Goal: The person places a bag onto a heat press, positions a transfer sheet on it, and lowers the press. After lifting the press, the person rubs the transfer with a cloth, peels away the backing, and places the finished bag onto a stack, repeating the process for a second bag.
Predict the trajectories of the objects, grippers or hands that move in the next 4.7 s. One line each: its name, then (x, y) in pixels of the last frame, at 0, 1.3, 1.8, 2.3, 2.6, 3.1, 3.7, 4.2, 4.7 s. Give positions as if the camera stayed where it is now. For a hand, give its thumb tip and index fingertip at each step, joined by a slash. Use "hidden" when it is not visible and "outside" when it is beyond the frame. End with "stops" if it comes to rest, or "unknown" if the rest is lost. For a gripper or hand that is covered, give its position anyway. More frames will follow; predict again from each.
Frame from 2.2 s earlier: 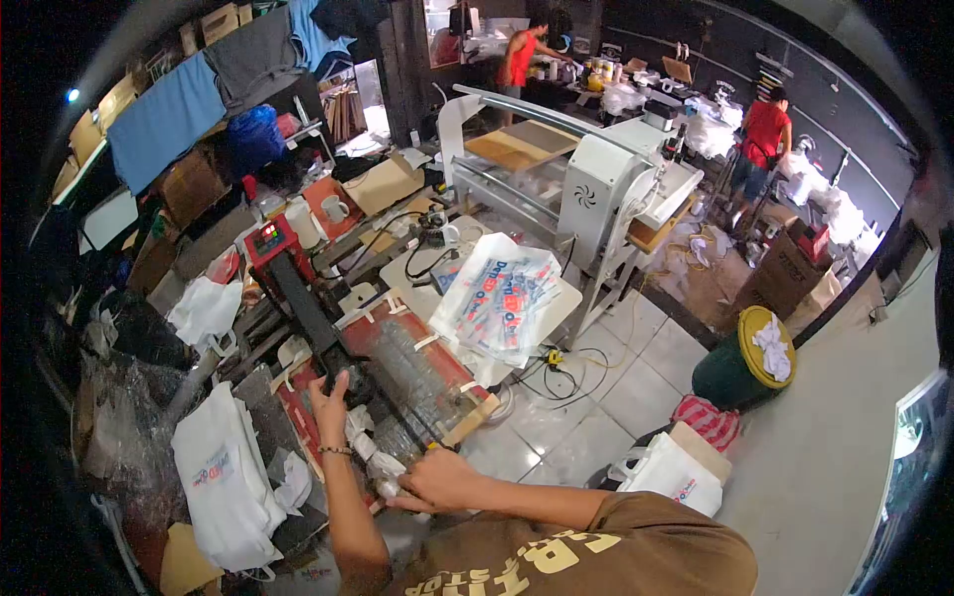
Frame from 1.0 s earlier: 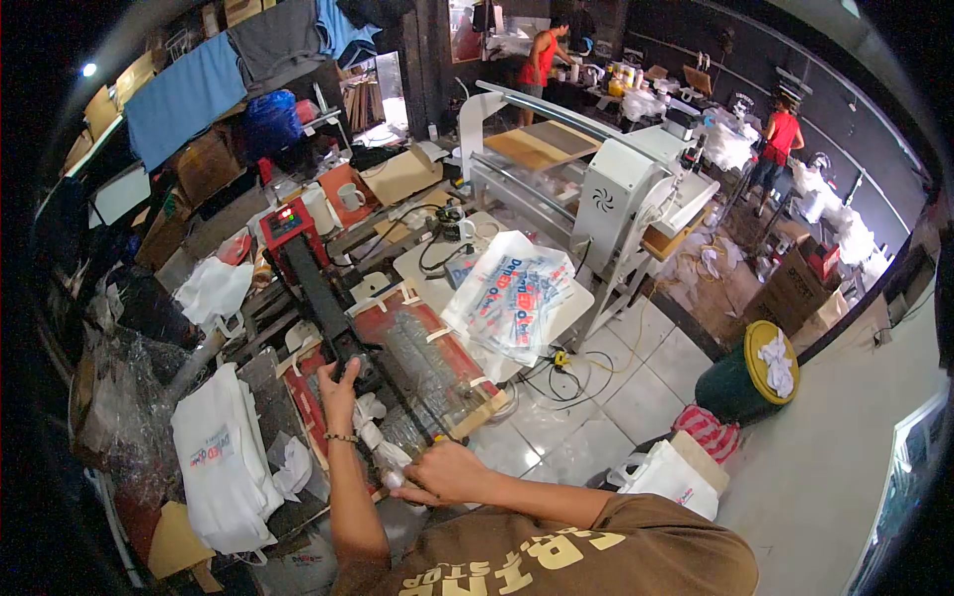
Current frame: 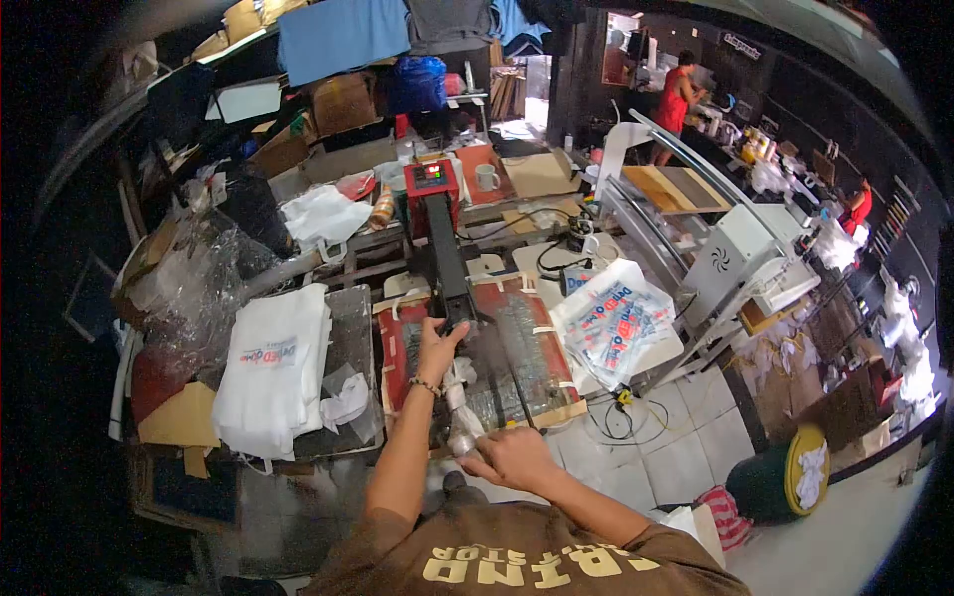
heat press upper platen with handle: (477, 355) (468, 354) (447, 275) (429, 204) stops
crumpled white cloth: (346, 401) (346, 401) (346, 401) (346, 401) (346, 401) (333, 354) (485, 339) (493, 331) (508, 324)
left hand: (467, 320)/(445, 318) (336, 201)/(402, 195) unknown
right hand: (461, 458)/(485, 449) (422, 263)/(444, 225) unknown

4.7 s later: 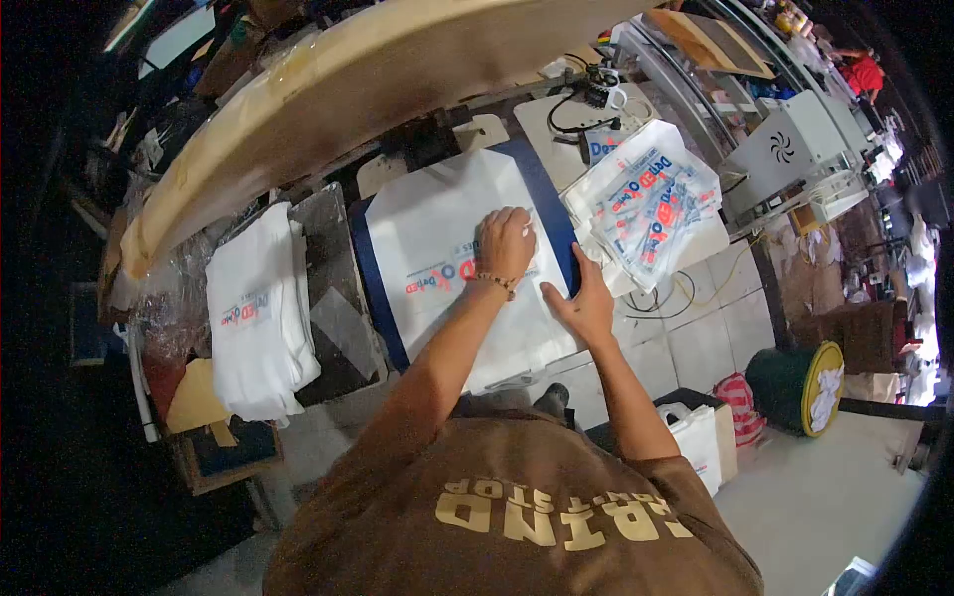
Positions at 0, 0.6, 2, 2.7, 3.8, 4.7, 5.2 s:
crumpled white cloth: (519, 223) (445, 255) (414, 272) (467, 299) (351, 308) (335, 327) (335, 327)
left hand: (517, 230)/(513, 225) (462, 255)/(456, 247) (434, 265)/(426, 257) (465, 297)/(457, 291) (342, 288)/(341, 291) (436, 291)/(436, 288) (468, 318)/(470, 315)

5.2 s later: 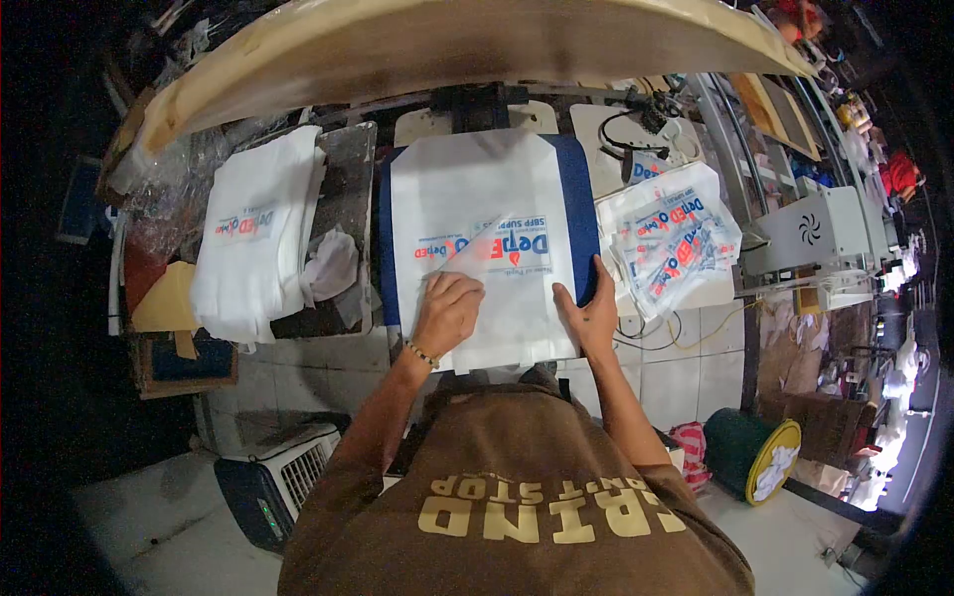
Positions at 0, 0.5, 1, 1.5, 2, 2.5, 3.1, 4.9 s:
white printed tote bag: (483, 249) (483, 249) (483, 249) (483, 249) (483, 249) (477, 249) (555, 283) (636, 476)
clear transfer film: (489, 256) (490, 264) (489, 263) (491, 276) (490, 288) (432, 396) hidden hidden
left hand: (475, 295)/(479, 293) (487, 311)/(490, 309) (488, 317)/(489, 316) (496, 326)/(497, 325) (501, 344)/(504, 341) (378, 357)/(377, 351) (356, 361)/(352, 358) (399, 387)/(388, 386)

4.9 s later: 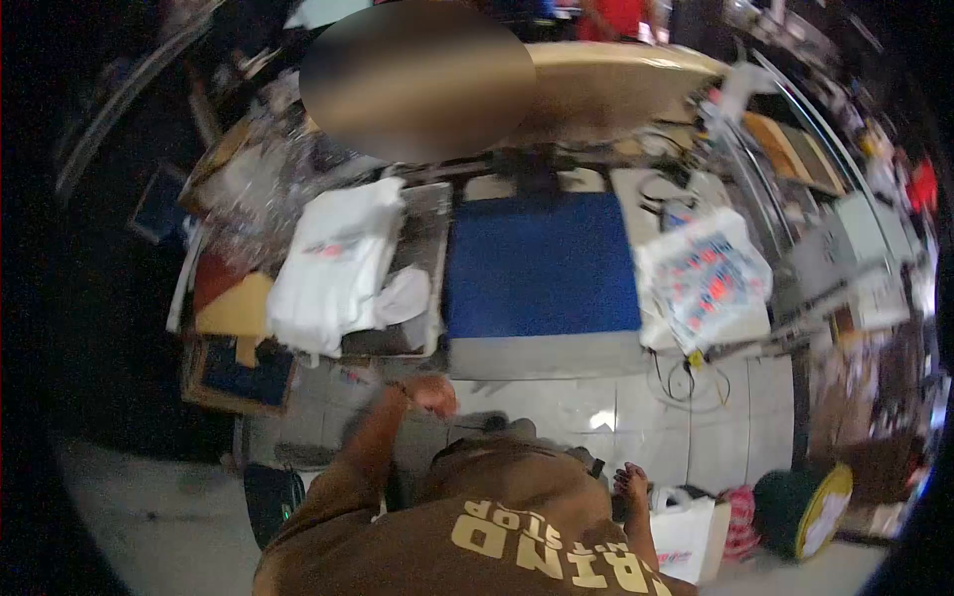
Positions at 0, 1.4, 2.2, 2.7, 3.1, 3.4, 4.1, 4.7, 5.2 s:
heat press upper platen with handle: (522, 97) (522, 97) (522, 97) (540, 176) (553, 246) (563, 284) (556, 285) (561, 279) (559, 275)
white printed tote bag: (334, 256) (517, 296) (540, 280) (544, 279) (544, 279) hidden hidden hidden hidden
left hand: (451, 399)/(441, 399) (443, 297)/(445, 300) (439, 247)/(462, 219) unknown
right hand: (626, 461)/(623, 462) (588, 333)/(601, 317) (598, 350)/(620, 322) unknown

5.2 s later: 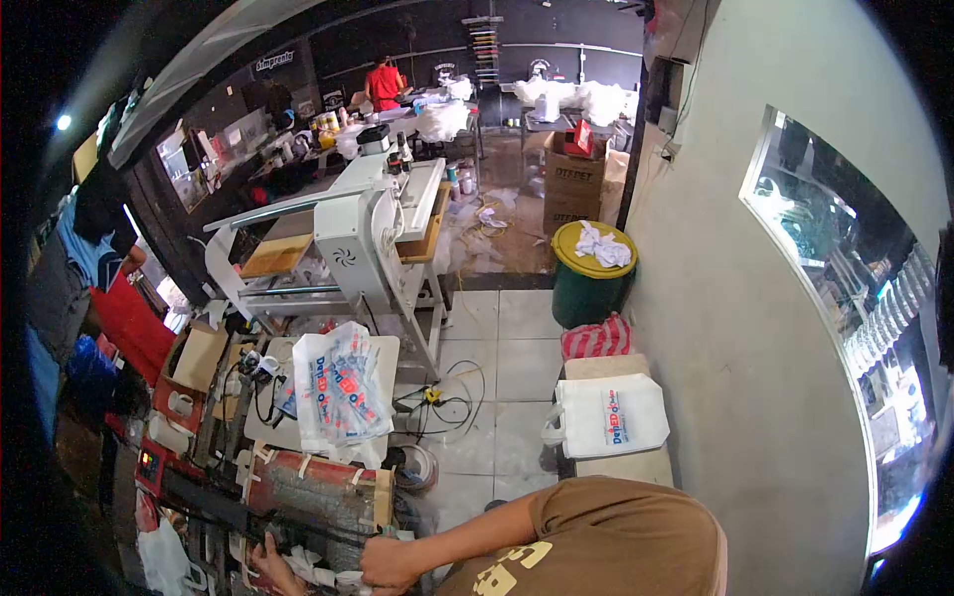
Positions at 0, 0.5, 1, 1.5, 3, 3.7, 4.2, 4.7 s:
heat press upper platen with handle: (316, 519) (317, 517) (310, 525) (310, 526) (308, 532) (294, 545) (230, 524) (175, 497)
left hand: (261, 528)/(258, 537) (266, 524)/(259, 541) (267, 528)/(263, 541) (267, 529)/(262, 543) (268, 530)/(263, 541) (227, 522)/(230, 532) unknown
right hand: (378, 592)/(384, 573) outside/(388, 576) outside/(387, 576) outside/(385, 574) outside/(388, 573) outside/(316, 585) unknown

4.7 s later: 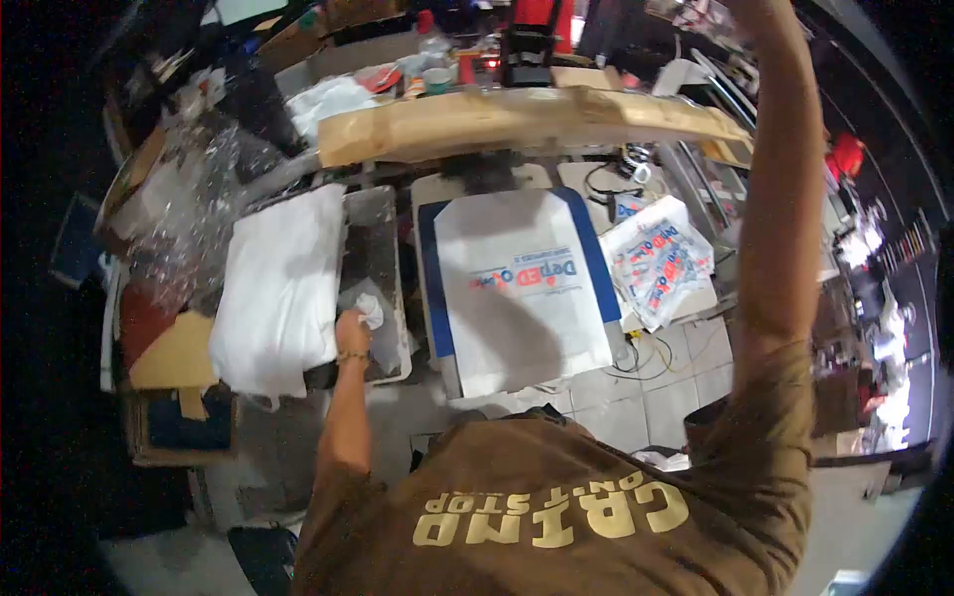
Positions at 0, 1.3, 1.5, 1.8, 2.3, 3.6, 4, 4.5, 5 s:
crumpled white cloth: (368, 310) (551, 268) (527, 274) (552, 276) (573, 256) (555, 279) (521, 259) (524, 257) (582, 254)
left hand: (360, 315)/(358, 310) (523, 277)/(526, 260) (510, 283)/(514, 267) (535, 289)/(526, 265) (555, 266)/(553, 253) (536, 289)/(533, 281) (509, 258)/(503, 254) (514, 260)/(506, 260) (576, 264)/(571, 255)
right hand: outside (586, 309)/(586, 277) (583, 312)/(583, 278) (580, 312)/(580, 281) (588, 309)/(586, 279) (588, 310)/(590, 277) (584, 312)/(584, 278) stops

